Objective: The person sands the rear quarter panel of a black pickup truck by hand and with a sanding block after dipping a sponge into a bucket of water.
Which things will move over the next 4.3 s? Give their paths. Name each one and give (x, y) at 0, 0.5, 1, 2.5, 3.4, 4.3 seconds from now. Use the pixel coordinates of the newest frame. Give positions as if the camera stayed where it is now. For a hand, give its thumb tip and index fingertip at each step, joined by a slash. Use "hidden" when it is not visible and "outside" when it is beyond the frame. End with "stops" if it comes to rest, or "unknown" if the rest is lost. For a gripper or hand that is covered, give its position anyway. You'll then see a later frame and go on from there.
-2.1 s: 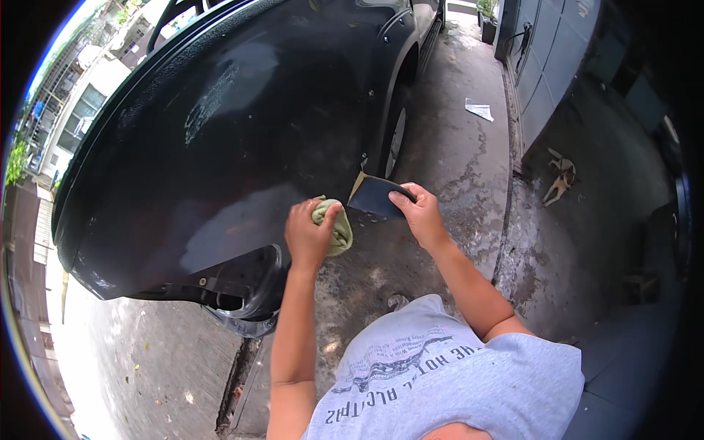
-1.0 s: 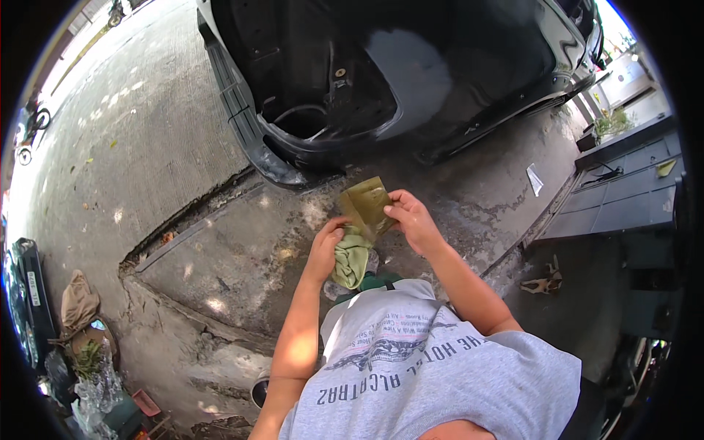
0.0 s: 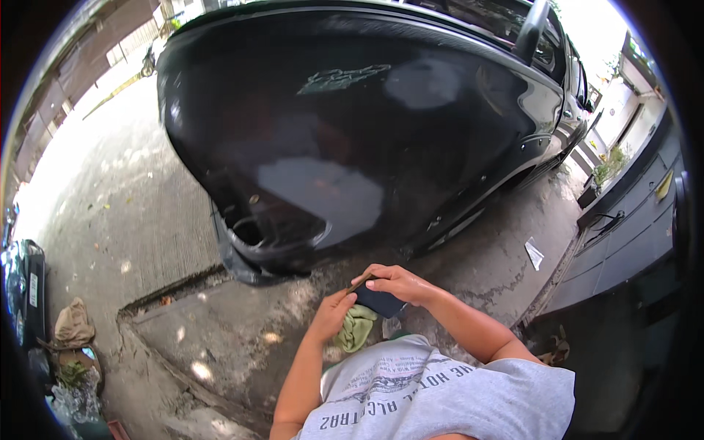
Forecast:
light green cloth: (355, 327) (382, 304) (364, 318) (324, 239) (293, 77) (262, 284)
folded dark sandpaper sheet: (378, 298) (393, 64) hidden (416, 100) hidden (198, 80)
left hand: (353, 297)/(358, 295) (377, 280)/(380, 279) (355, 293)/(358, 292) (310, 242)/(297, 220) (296, 87)/(311, 75) (256, 279)/(250, 272)
right hand: (368, 286)/(356, 281) (382, 84)/(368, 65) (300, 87)/(278, 68) (403, 117)/(384, 104) (378, 142)/(352, 131) (192, 125)/(169, 114)

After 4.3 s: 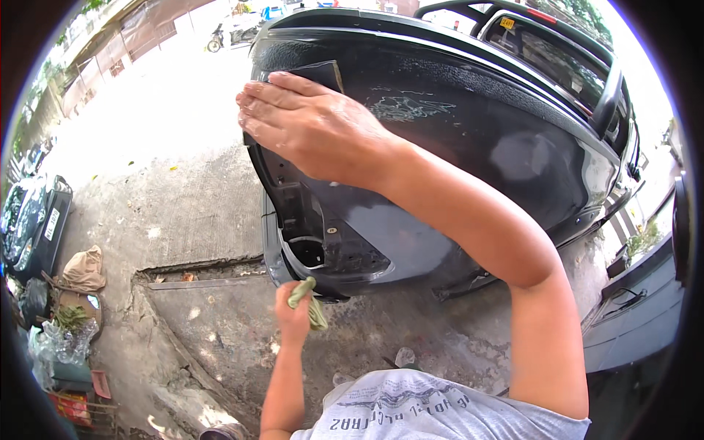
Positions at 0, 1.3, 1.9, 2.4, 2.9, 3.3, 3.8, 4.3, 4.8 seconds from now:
light green cloth: (309, 304) (305, 353) (297, 354) (295, 357) (298, 364) (312, 353) (345, 341) (322, 364) (327, 372)
folded dark sandpaper sheet: (308, 86) hidden hidden (318, 198) (379, 227) (385, 189) (252, 128) (318, 274) (353, 339)
left hand: (304, 298)/(300, 289) (307, 345)/(304, 339) (295, 346)/(292, 341) (295, 351)/(292, 345) (299, 356)/(296, 350) (313, 349)/(309, 340) (347, 337)/(345, 327) (318, 354)/(319, 343) (332, 350)/(334, 346)
right hand: (292, 138)/(263, 117) (353, 203)/(323, 188) (303, 170)/(279, 144) (338, 197)/(311, 176) (382, 227)/(362, 209) (374, 204)/(350, 183) (285, 148)/(263, 123) (477, 264)/(476, 248) (359, 341)/(353, 327)

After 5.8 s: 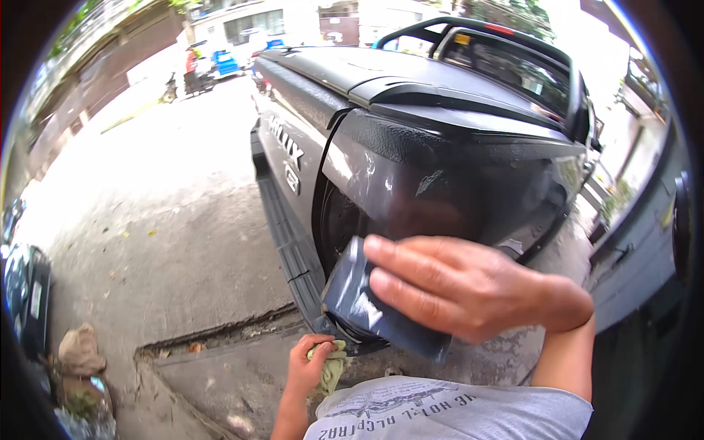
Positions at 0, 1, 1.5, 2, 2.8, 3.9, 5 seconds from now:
light green cloth: (330, 365) (318, 345) (309, 349) (307, 353) (308, 349) (302, 357) (297, 360)
folded dark sandpaper sheet: (380, 305) (342, 182) (340, 185) (367, 208) (358, 195) (360, 209) (368, 225)
left hand: (327, 344)/(331, 340) (325, 330)/(330, 328) (315, 331)/(320, 331) (311, 334)/(315, 334) (310, 329)/(315, 329) (306, 338)/(311, 338) (302, 340)/(308, 339)
right hand: (422, 305)/(381, 274) (376, 210)/(342, 154) (370, 216)/(344, 155) (390, 234)/(363, 167) (379, 223)/(354, 163) (393, 231)/(359, 170) (396, 238)/(362, 192)

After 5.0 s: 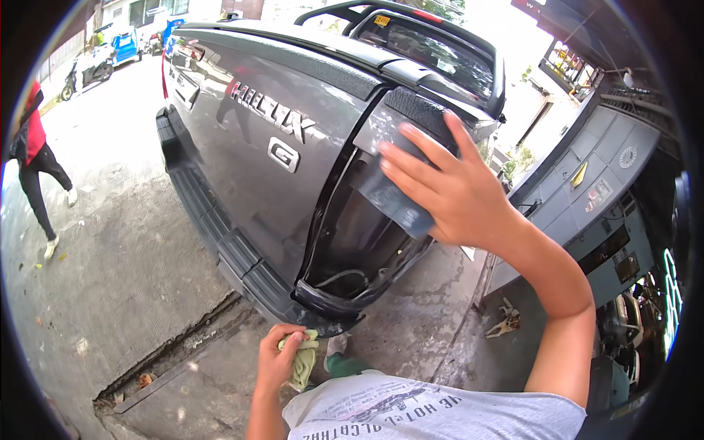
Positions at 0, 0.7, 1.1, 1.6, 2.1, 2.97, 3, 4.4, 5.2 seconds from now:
light green cloth: (301, 359) (293, 351) (306, 314) (296, 285) (318, 298) (390, 347) (392, 350) (468, 107) (482, 108)
folded dark sandpaper sheet: (396, 196) (401, 206) (381, 204) (369, 196) (357, 178) (429, 334) (432, 337) (404, 259) (379, 174)
left hand: (299, 335)/(303, 333) (289, 331)/(292, 327) (300, 298)/(303, 294) (282, 268)/(282, 263) (307, 284)/(308, 279) (403, 343)/(414, 316) (404, 346)/(417, 320) (527, 141)/(534, 125) (477, 117)/(510, 102)
right hand: (420, 206)/(393, 164) (430, 217)/(408, 178) (405, 209)/(389, 169) (385, 191)/(366, 159) (379, 173)/(368, 138) (433, 343)/(442, 326) (434, 345)/(444, 329) (392, 248)/(411, 252) (370, 151)/(384, 175)

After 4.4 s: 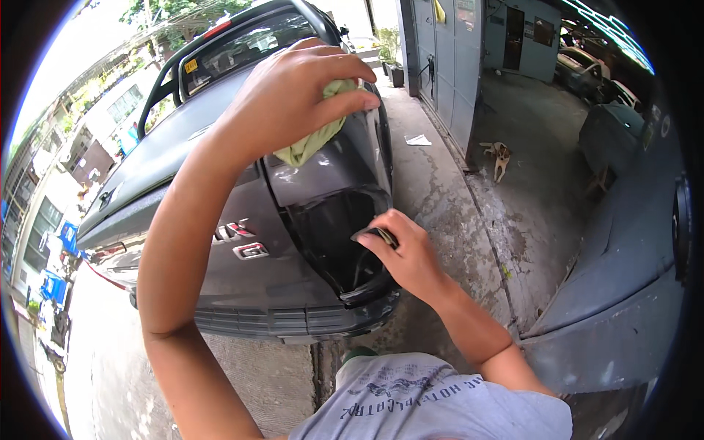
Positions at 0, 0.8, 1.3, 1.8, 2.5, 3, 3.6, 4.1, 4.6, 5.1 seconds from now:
light green cloth: (316, 126) (323, 103) (335, 104) (327, 109) (335, 108) (321, 108) (321, 110) (318, 120) (326, 146) (322, 142)
folded dark sandpaper sheet: (377, 235) (311, 207) (315, 187) (325, 233) (304, 198) (406, 245) (370, 226) (336, 208) (318, 219) (341, 209)
left hand: (371, 106)/(365, 83) (326, 111)/(335, 83) (330, 116)/(334, 100) (326, 113)/(331, 93) (331, 113)/(336, 88) (322, 117)/(334, 86) (332, 116)/(346, 86) (315, 129)/(342, 112) (320, 148)/(347, 132) (320, 145)/(345, 127)
right hand: (364, 238)/(377, 227) (292, 199)/(315, 203) (292, 190)/(314, 197) (308, 223)/(322, 224) (290, 191)/(305, 189) (385, 237)/(405, 235) (537, 261)/(559, 247) (311, 200)/(326, 203) (298, 205)/(313, 213) (323, 195)/(333, 201)

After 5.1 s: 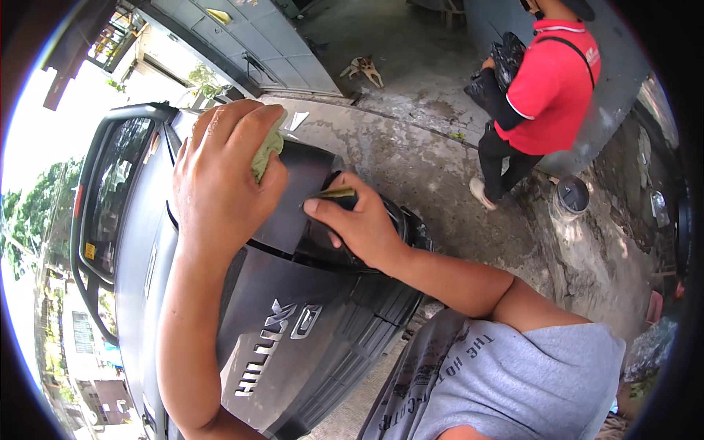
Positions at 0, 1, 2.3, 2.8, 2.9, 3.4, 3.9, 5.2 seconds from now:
light green cloth: (267, 148) (275, 151) (288, 138) stops
folded dark sandpaper sheet: (334, 197) (394, 181) (351, 166) (359, 169) (359, 171) (348, 177) (358, 216) (349, 175)
left hand: (267, 154)/(276, 112) (280, 176)/(280, 132) (289, 146)/(289, 121) (286, 149)/(289, 120) (286, 148)/(291, 119) (285, 149)/(290, 119) (283, 148)/(289, 117) (284, 156)/(294, 119)
right hand: (308, 201)/(320, 199) (387, 197)/(380, 175) (352, 182)/(329, 160) (357, 184)/(345, 173) (355, 182)/(349, 179) (345, 195)/(337, 162) (367, 227)/(342, 179) (339, 178)/(339, 164)

